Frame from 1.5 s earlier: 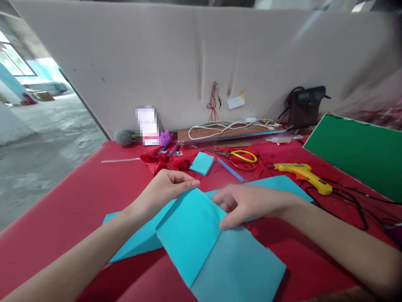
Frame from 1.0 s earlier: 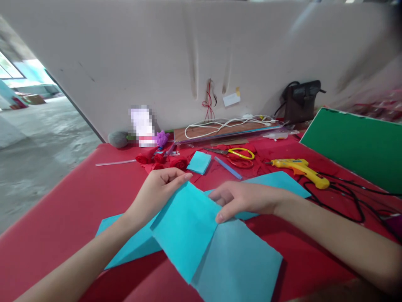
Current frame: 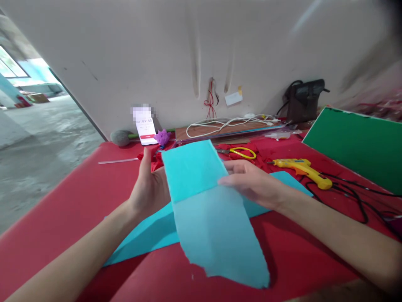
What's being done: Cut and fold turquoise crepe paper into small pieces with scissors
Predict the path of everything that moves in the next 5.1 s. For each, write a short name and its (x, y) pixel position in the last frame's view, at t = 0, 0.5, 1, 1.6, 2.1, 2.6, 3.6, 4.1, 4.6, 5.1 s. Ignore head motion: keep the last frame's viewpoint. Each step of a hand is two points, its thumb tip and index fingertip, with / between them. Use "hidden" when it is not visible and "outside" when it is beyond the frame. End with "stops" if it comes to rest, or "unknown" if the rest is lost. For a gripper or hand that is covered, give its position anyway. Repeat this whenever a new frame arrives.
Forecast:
turquoise crepe paper piece, folded into a larger square: (207, 201) (204, 185) (203, 173) (205, 196) (210, 185) (208, 188) (221, 201) (234, 229) (223, 238) (217, 243)
left hand: (156, 149)/(190, 173) (195, 177)/(197, 182) (184, 173)/(186, 173) (177, 171)/(189, 170) (195, 173)/(206, 179) unknown
right hand: (217, 185)/(212, 183) (219, 174)/(211, 166) (224, 166)/(218, 163) (227, 165)/(216, 167) (225, 162)/(220, 155) (223, 158)/(220, 153) (221, 170)/(218, 176) (223, 199)/(220, 202) (217, 193)/(219, 197) (213, 194)/(223, 205)

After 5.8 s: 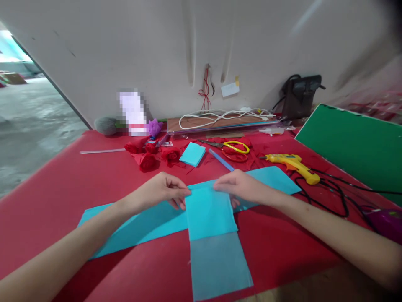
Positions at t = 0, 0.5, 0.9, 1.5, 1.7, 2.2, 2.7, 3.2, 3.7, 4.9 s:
turquoise crepe paper piece, folded into a larger square: (214, 233) (221, 226) (220, 227) (222, 223) (216, 206) (216, 207) (216, 207) (215, 205) (216, 205) (210, 203)
left hand: (191, 193)/(189, 199) (208, 270)/(217, 245) (208, 257)/(216, 244) (207, 244)/(217, 240) (208, 227)/(208, 228) (209, 214)/(201, 214) (204, 211)/(211, 202) (217, 221)/(215, 216) (210, 222)/(215, 218) (196, 165)/(197, 162)
right hand: (214, 188)/(220, 199) (219, 185)/(218, 183) (251, 235)/(233, 227) (241, 239)/(231, 230) (236, 229)/(233, 227) (231, 213)/(232, 211) (233, 213)/(223, 195) (224, 219)/(220, 209) (231, 218)/(221, 208) (222, 220)/(216, 206)

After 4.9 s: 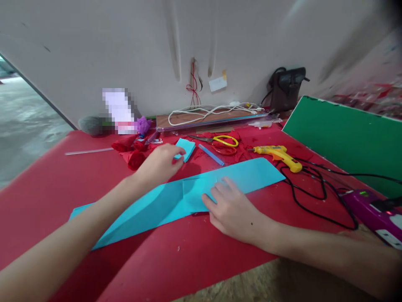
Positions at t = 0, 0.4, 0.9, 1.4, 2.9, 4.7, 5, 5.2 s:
turquoise crepe paper piece, folded into a larger square: (199, 195) (200, 193) (201, 154) (200, 146) (184, 159) (191, 159) stops
small folded turquoise paper square: (186, 149) (187, 151) (189, 131) hidden (184, 153) stops
long turquoise crepe paper strip: (173, 201) (173, 201) (173, 201) (173, 201) (173, 201) (180, 200) (174, 205) (173, 213)
left hand: (183, 160)/(186, 157) (186, 152)/(183, 143) (194, 139)/(196, 142) (189, 141)/(198, 145) (174, 175)/(185, 169) unknown
right hand: (210, 211)/(204, 198) (209, 206)/(204, 196) (216, 152)/(215, 164) (211, 144)/(206, 150) (188, 147)/(188, 141) (239, 203)/(228, 186) (231, 215)/(220, 200) (228, 219)/(219, 208)

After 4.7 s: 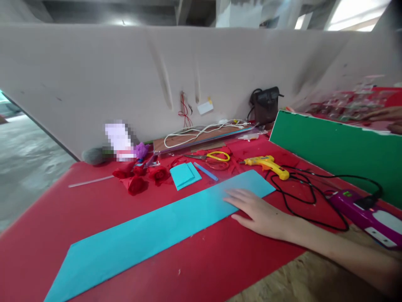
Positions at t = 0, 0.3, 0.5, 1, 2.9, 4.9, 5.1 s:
long turquoise crepe paper strip: (179, 220) (173, 227) (173, 235) (175, 235) (150, 251) (146, 249) (145, 252)
scissors with yellow and red handles: (212, 157) (212, 157) (212, 157) (212, 157) hidden (211, 145) (217, 149)
right hand: (234, 216)/(223, 201) (227, 229)/(217, 215) (224, 234)/(216, 224) (224, 228)/(217, 223) (194, 163)/(196, 160) (207, 150)/(207, 145) (216, 156)/(211, 158)

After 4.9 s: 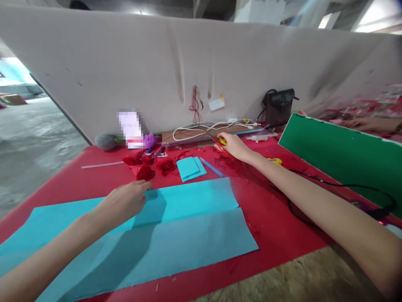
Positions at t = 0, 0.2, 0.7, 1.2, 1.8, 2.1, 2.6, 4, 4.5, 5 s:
long turquoise crepe paper strip: (151, 232) (151, 234) (154, 224) (147, 224) (146, 223) (147, 221) (147, 220) (132, 219) (131, 213) (131, 208)
scissors with yellow and red handles: (220, 142) (226, 145) (272, 209) (249, 219) (254, 213) (260, 205) (249, 209) hidden (259, 206) (270, 192)
left hand: (145, 194)/(153, 191) (180, 205)/(189, 202) (209, 232)/(215, 235) (208, 209)/(204, 214) (211, 211)/(204, 213) (211, 211)/(204, 213) (211, 211)/(204, 214) (179, 219)/(184, 216) unknown
right hand: (216, 146)/(216, 141) (224, 152)/(219, 154) (258, 224)/(252, 199) (249, 241)/(246, 216) (259, 222)/(251, 209) (264, 210)/(256, 198) (247, 226)/(253, 206) unknown

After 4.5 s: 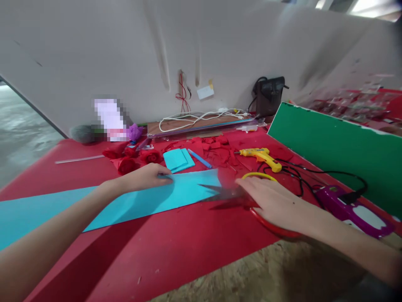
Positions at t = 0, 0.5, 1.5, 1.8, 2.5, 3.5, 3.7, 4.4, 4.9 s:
long turquoise crepe paper strip: (107, 209) (107, 204) (119, 203) (121, 200) (124, 198) (123, 199) (121, 200) stops
scissors with yellow and red handles: (244, 195) (256, 181) (251, 190) (251, 191) (249, 194) (249, 192) (248, 192) (247, 192) (245, 193)
right hand: (253, 201)/(238, 184) (265, 187)/(250, 171) (260, 192)/(244, 181) (260, 195)/(243, 182) (260, 195)/(242, 185) (261, 192)/(245, 184) stops

